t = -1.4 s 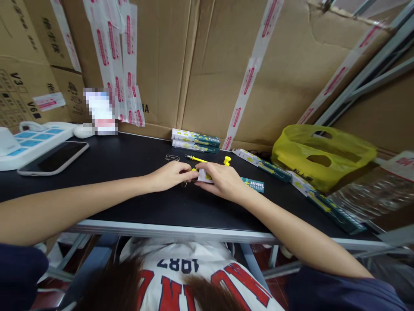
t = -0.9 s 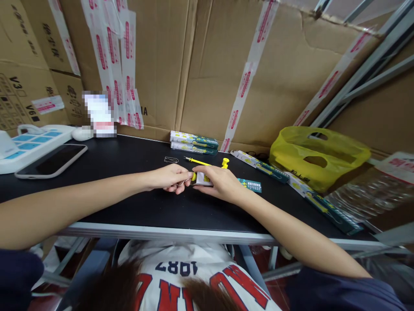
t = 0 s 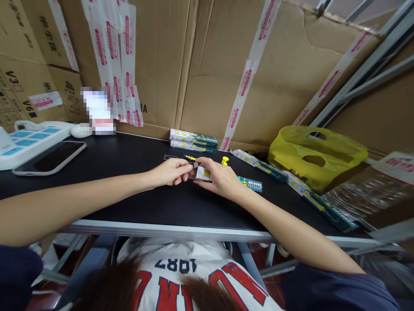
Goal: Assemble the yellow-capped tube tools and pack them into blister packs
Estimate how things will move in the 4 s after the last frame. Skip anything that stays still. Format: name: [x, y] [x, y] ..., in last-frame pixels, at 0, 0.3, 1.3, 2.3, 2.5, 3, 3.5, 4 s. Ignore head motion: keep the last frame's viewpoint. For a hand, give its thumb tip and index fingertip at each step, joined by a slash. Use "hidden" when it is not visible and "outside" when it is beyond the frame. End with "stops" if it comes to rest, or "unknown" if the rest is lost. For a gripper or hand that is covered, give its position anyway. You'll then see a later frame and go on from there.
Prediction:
left hand: [193, 167]/[190, 176] [193, 168]/[187, 178] [191, 174]/[187, 183] [185, 174]/[186, 165] [187, 175]/[185, 172] [190, 175]/[186, 172] [188, 174]/[188, 172] [190, 172]/[189, 165]
right hand: [195, 181]/[195, 162] [195, 182]/[197, 168] [193, 187]/[192, 170] [199, 179]/[198, 165] stops

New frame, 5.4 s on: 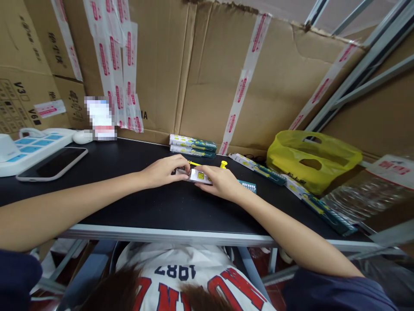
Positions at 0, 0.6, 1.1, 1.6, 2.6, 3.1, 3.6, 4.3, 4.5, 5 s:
long white and green package: [223, 181] [221, 181] [220, 182] [220, 181] [221, 183] [212, 179] [185, 161] [188, 147] [191, 147] [198, 134]
left hand: [188, 177]/[189, 175] [193, 175]/[187, 170] [195, 175]/[182, 177] [193, 175]/[180, 177] [192, 181]/[184, 182] [187, 179]/[187, 174] [161, 142]/[163, 145] [159, 139]/[154, 138] [163, 142]/[157, 143] [169, 135]/[170, 129]
right hand: [198, 184]/[195, 172] [198, 184]/[194, 171] [197, 185]/[194, 171] [197, 185]/[194, 172] [196, 187]/[192, 175] [199, 186]/[195, 172] [202, 182]/[204, 170] [212, 162]/[216, 154] [216, 158]/[221, 149] [225, 143]/[228, 131]

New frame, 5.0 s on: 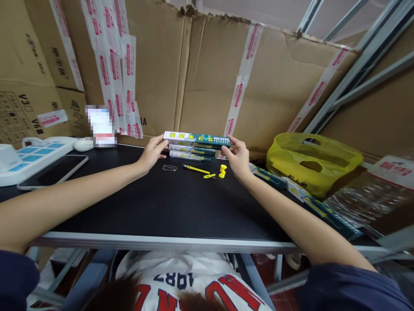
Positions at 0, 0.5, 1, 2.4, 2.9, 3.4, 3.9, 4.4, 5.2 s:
left hand: [167, 140]/[169, 134] [171, 131]/[167, 129] [174, 133]/[168, 131] [171, 169]/[172, 169] [169, 169]/[167, 172] [170, 170]/[176, 168] [162, 165]/[163, 166] [169, 170]/[169, 170] [173, 168]/[177, 165]
right hand: [223, 146]/[226, 134] [215, 139]/[218, 131] [214, 143]/[216, 137] [206, 171]/[203, 168] [208, 170]/[205, 168] [212, 163]/[211, 163] [218, 159]/[218, 162] [210, 173]/[207, 173] [199, 170]/[199, 171]

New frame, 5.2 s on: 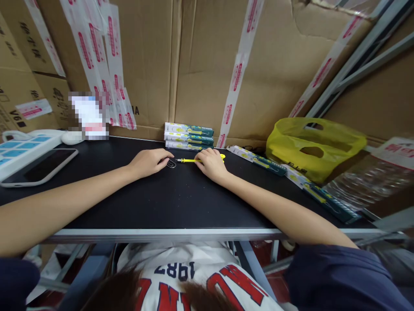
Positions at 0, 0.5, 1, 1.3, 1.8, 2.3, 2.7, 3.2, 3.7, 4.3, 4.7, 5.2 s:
yellow tube with metal tip: [189, 161] [188, 171] [183, 165] [182, 166] [183, 167] [184, 170] stops
small yellow cap: hidden hidden [220, 164] [220, 163] [222, 163] [206, 167] [200, 172] [197, 170] [195, 170] [193, 175] [190, 170] [185, 172]
left hand: [169, 159]/[173, 156] [183, 172]/[182, 171] [177, 167]/[178, 167] [178, 169]/[178, 169] [178, 170]/[178, 169] [179, 173]/[181, 171] [180, 175]/[181, 175] [179, 173]/[179, 173] [180, 173]/[180, 172] [184, 176]/[185, 176] [183, 173]/[183, 173] [185, 176]/[185, 171]
right hand: [196, 161]/[197, 162] [190, 173]/[190, 171] [225, 155]/[224, 155] [223, 165]/[218, 163] [225, 166]/[221, 166] [203, 171]/[203, 167] [196, 178]/[196, 171] [196, 176]/[197, 171] [193, 176]/[194, 167] [192, 170]/[194, 171] [192, 173]/[194, 171] [198, 162]/[196, 168]

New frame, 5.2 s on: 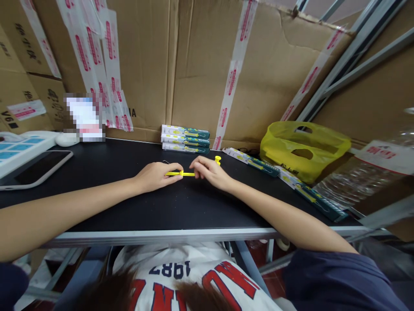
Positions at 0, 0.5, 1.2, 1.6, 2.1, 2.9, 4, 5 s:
yellow tube with metal tip: [180, 174] [179, 171] [165, 151] [165, 161] [165, 164] [160, 159] [174, 170] [180, 175]
small yellow cap: [181, 174] [177, 171] [159, 160] hidden hidden hidden hidden hidden
metal wire loop: hidden hidden [167, 167] [167, 167] [167, 167] [165, 165] [177, 166] [186, 178]
left hand: [181, 177]/[181, 173] [178, 174]/[176, 173] [161, 153]/[166, 154] [164, 163]/[164, 163] [161, 162]/[159, 164] [158, 161]/[157, 161] [169, 172]/[169, 170] [180, 177]/[179, 181]
right hand: [194, 164]/[192, 170] [205, 159]/[207, 163] [200, 168]/[201, 170] [200, 168]/[200, 170] [199, 168]/[200, 171] [200, 168]/[200, 170] [196, 164]/[196, 170] [190, 172]/[193, 175]

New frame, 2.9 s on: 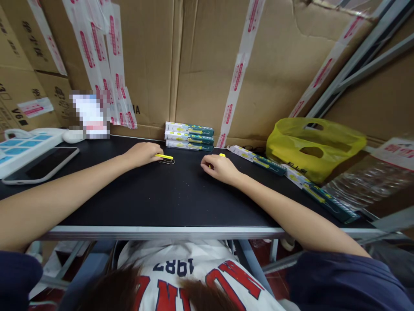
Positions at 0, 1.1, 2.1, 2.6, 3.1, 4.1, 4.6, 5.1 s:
yellow tube with metal tip: [164, 156] [178, 167] [183, 172] [185, 176] [185, 177] [182, 177] [183, 176] [185, 173]
metal wire loop: [169, 162] [180, 163] [190, 175] [189, 178] [189, 178] hidden hidden hidden
left hand: [162, 158]/[160, 158] [173, 169]/[173, 167] [183, 174]/[182, 178] [187, 179]/[185, 183] [186, 181]/[184, 185] [183, 178]/[184, 184] [184, 178]/[184, 183] [185, 175]/[184, 181]
right hand: [203, 165]/[204, 168] [200, 161]/[200, 167] [194, 169]/[197, 173] [190, 174]/[196, 177] [189, 179]/[193, 180] [189, 177]/[194, 179] [190, 176]/[194, 178] [189, 173]/[195, 175]

